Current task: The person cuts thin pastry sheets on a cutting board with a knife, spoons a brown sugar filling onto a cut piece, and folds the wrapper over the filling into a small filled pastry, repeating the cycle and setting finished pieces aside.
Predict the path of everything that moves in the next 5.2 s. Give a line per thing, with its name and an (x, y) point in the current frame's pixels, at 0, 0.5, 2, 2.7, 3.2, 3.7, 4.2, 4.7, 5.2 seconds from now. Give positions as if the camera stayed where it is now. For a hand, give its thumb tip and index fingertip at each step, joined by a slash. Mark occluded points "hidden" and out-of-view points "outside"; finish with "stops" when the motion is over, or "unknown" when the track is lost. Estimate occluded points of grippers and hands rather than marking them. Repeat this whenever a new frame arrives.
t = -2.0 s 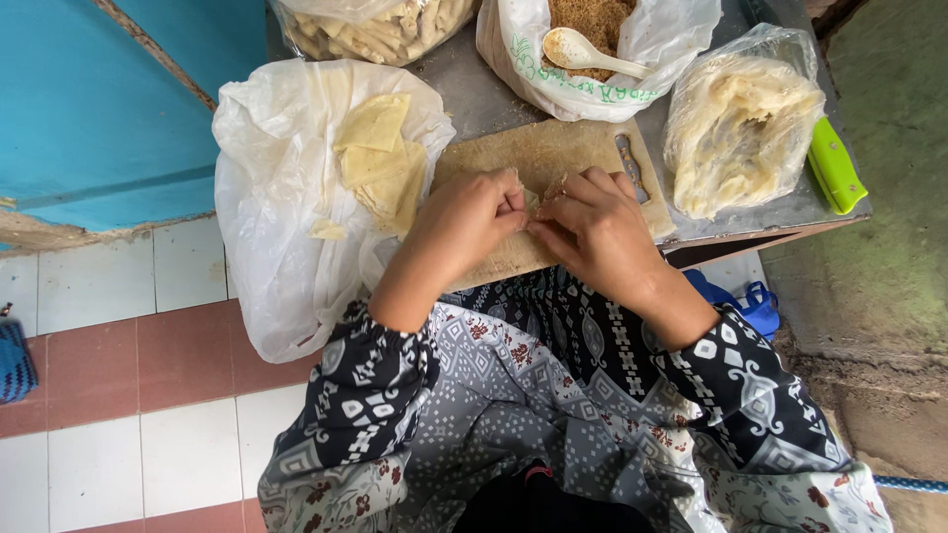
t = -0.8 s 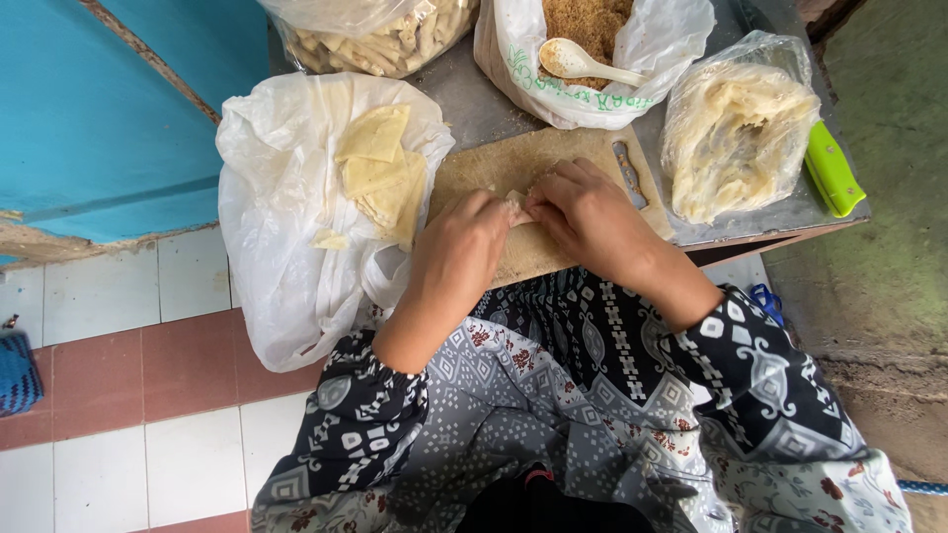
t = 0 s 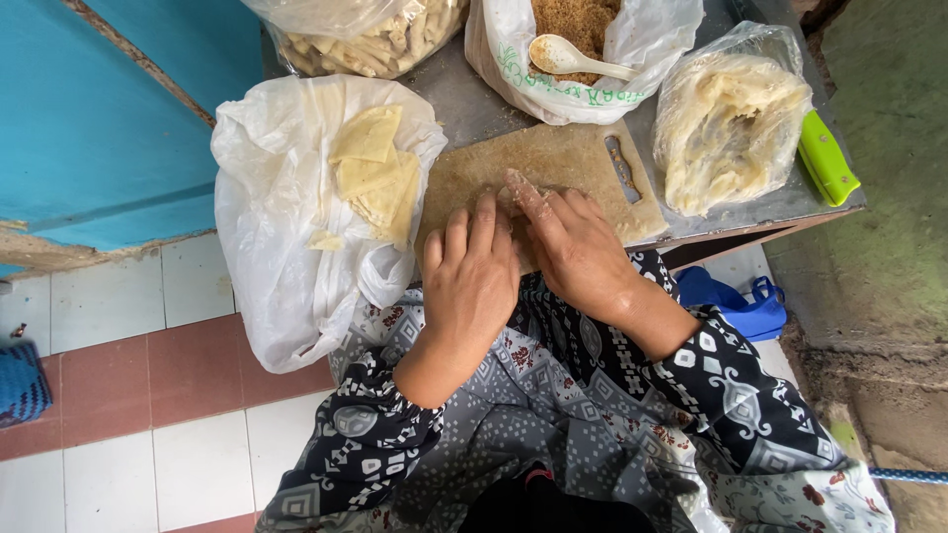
thin pastry wrapper: hidden hidden hidden (386, 112) (408, 113) (394, 135) (410, 145) (355, 166) (436, 190)
thin pastry wrapper: hidden hidden hidden hidden hidden hidden (436, 112) (430, 126) (424, 139)
left hand: (512, 244)/(496, 207) (506, 227)/(490, 165) (222, 173)/(226, 125) (388, 140)/(378, 116) (398, 146)/(402, 126) (387, 147)/(395, 138) (380, 158)/(389, 155) (302, 172)/(312, 156) (443, 210)/(434, 184)

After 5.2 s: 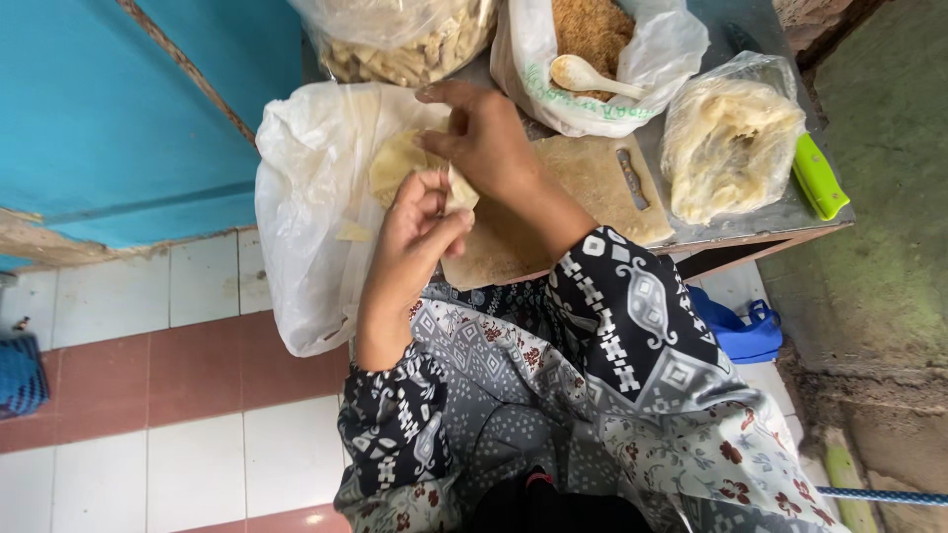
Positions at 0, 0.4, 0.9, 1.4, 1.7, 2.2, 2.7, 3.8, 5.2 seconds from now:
white plastic spoon: (590, 78) (590, 78) (590, 78) (590, 78) (590, 78) (590, 78) (590, 78) (595, 74) (577, 195)
thin pastry wrapper: (459, 192) (487, 237) (555, 251) (606, 234) (619, 230) (535, 224) (533, 225) (522, 221) (522, 221)
left hand: (466, 210)/(458, 186) (465, 220)/(476, 210) (547, 253)/(550, 245) (571, 220)/(561, 190) (605, 237)/(584, 228) (524, 233)/(502, 203) (515, 236)/(499, 235) (494, 231)/(488, 205) (493, 224)/(479, 191)
right hand: (428, 139)/(429, 96) (499, 226)/(487, 188) (608, 267)/(610, 240) (707, 263)/(688, 229) (729, 247)/(718, 225) (576, 236)/(545, 203) (592, 223)/(552, 180) (632, 98)/(643, 44) (641, 180)/(674, 125)

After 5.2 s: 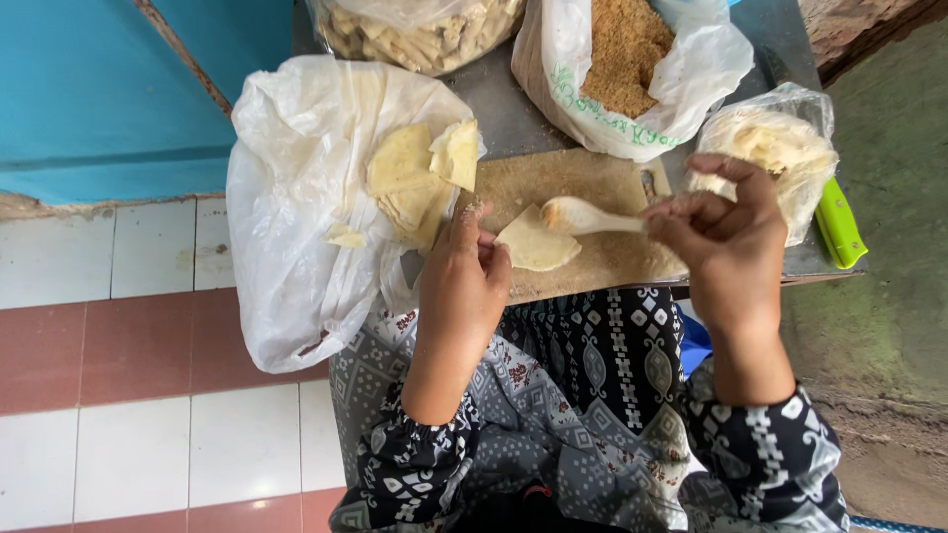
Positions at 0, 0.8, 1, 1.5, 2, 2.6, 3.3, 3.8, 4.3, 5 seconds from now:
white plastic spoon: (588, 219) (619, 140) (654, 60) (622, 59) stops
thin pastry wrapper: (535, 243) (542, 237) (542, 240) (539, 238) (532, 237) (537, 237) (538, 233) (534, 232) (532, 228) (536, 195)
left hand: (499, 244)/(487, 206) (523, 240)/(510, 197) (525, 249)/(515, 200) (526, 253)/(519, 237) (525, 255)/(524, 222) (531, 279)/(524, 264) (526, 256)/(517, 242) (519, 239)/(509, 233) (507, 254)/(516, 227) (494, 181)/(480, 105)
right hand: (663, 215)/(704, 162) (675, 188)/(688, 179) (691, 90)/(732, 37) (571, 240)/(604, 155) (552, 248)/(588, 155) (555, 260)/(583, 194) (546, 257)/(575, 172) (546, 246)/(573, 157) (537, 252)/(552, 189) (559, 217)/(581, 126)

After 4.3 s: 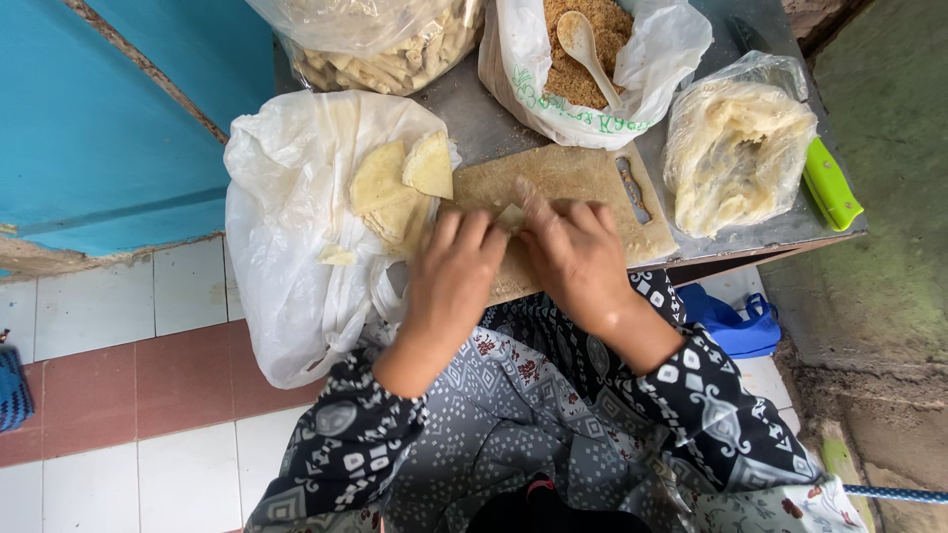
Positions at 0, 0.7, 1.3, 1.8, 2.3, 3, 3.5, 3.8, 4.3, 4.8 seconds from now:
thin pastry wrapper: (510, 219) (510, 187) hidden hidden hidden hidden hidden hidden hidden hidden
thin pastry wrapper: (430, 166) (430, 166) (430, 166) (430, 166) (400, 157) (413, 159) (424, 170) (424, 178) (365, 177) (392, 156)
left hand: (494, 248)/(499, 221) (469, 179)/(446, 109) (210, 214)/(198, 153) (240, 214)/(230, 170) (380, 177)/(386, 159) (399, 176)/(418, 161) (416, 176)/(438, 165) (404, 178)/(415, 170) (360, 183)/(331, 160) (367, 187)/(380, 138)
right hand: (523, 243)/(524, 179) (542, 206)/(546, 114) unknown

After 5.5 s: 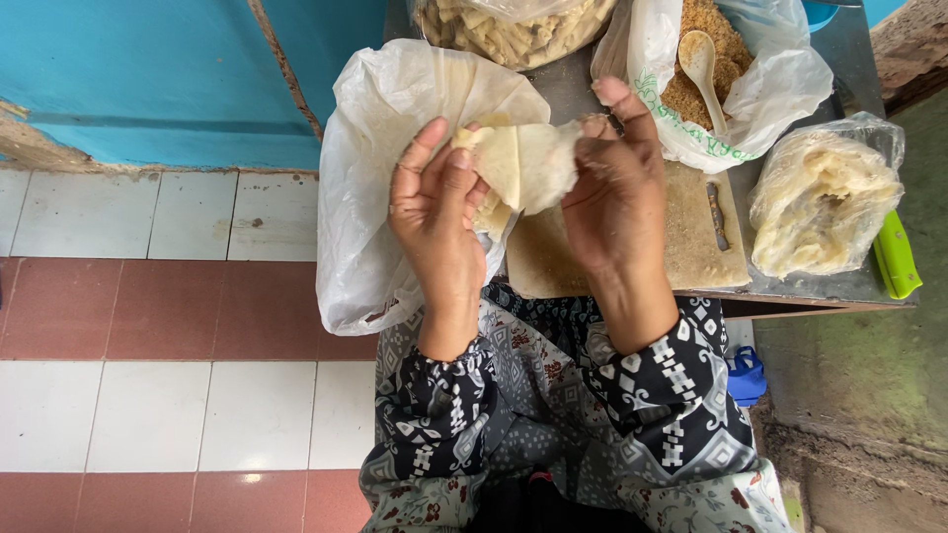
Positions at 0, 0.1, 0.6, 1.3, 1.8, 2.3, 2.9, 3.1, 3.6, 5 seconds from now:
white plastic spoon: (701, 71) (701, 71) (701, 71) (701, 71) (701, 71) (701, 71) (701, 71) (690, 84) (707, 88) (643, 261)
thin pastry wrapper: (545, 163) (562, 162) (623, 246) (623, 266) (613, 275) (610, 276) (689, 245) (634, 242) (612, 250) (617, 242)
pale pastry sheet piece: (489, 157) (486, 158) (464, 157) (434, 157) stops
left hand: (462, 158)/(443, 125) (442, 154)/(423, 125) (494, 173)/(479, 131) (600, 240)/(592, 236) (579, 253)/(574, 222) (579, 261)/(568, 245) (664, 221)/(655, 212) (600, 220)/(595, 217) (572, 245)/(567, 242) (578, 241)/(577, 233)
right hand: (582, 151)/(604, 85) (610, 148)/(624, 90) (597, 274)/(596, 254) (746, 321)/(738, 287) (662, 281)/(641, 255) (684, 291)/(647, 236) (734, 155)/(737, 135) (695, 120)/(706, 128) (741, 78)/(739, 77) (690, 298)/(693, 290)

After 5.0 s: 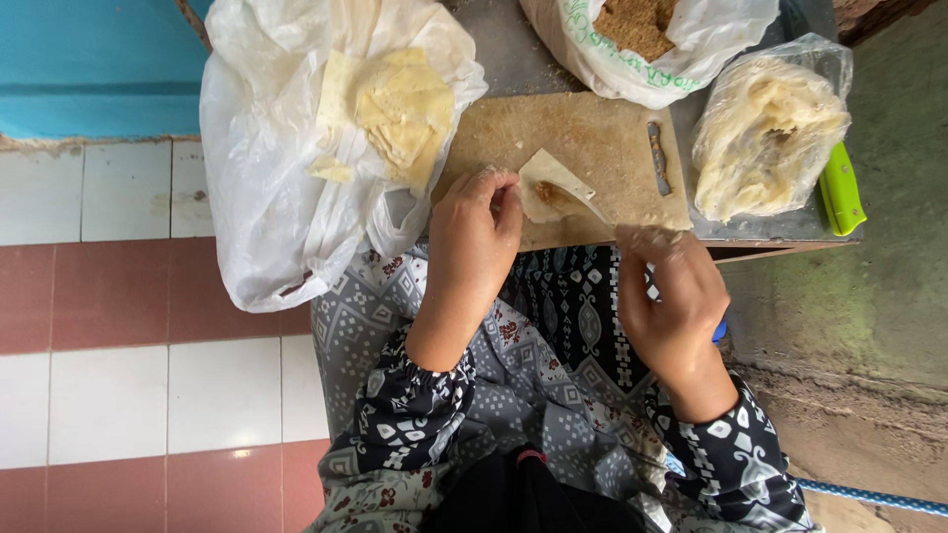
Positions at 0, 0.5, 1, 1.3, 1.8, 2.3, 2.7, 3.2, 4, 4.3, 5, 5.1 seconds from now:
white plastic spoon: (575, 204) (630, 156) (636, 34) stops
thin pastry wrapper: (551, 187) (553, 186) (551, 193) (546, 193) (539, 188) (542, 184) (536, 183) (537, 185) (531, 182) (534, 179) (532, 167) (525, 165)
left hand: (513, 188)/(512, 180) (523, 191)/(521, 188) (522, 208)/(521, 188) (524, 208)/(525, 195) (530, 202)/(524, 176) (531, 212)/(533, 199) (535, 220)/(531, 204) (532, 200)/(524, 190) (522, 209)/(517, 189) (513, 217)/(519, 188) (509, 166)/(495, 81) (447, 134)/(428, 39)
right hand: (629, 243)/(629, 234) (659, 197)/(663, 196) (648, 101)/(666, 92) (574, 190)/(584, 191) (553, 194)/(564, 176) (578, 236)/(564, 206) (554, 200)/(564, 197) (547, 205)/(556, 194) (540, 216)/(545, 194) (547, 218)/(545, 188) (571, 196)/(561, 150) (570, 204)/(549, 158)

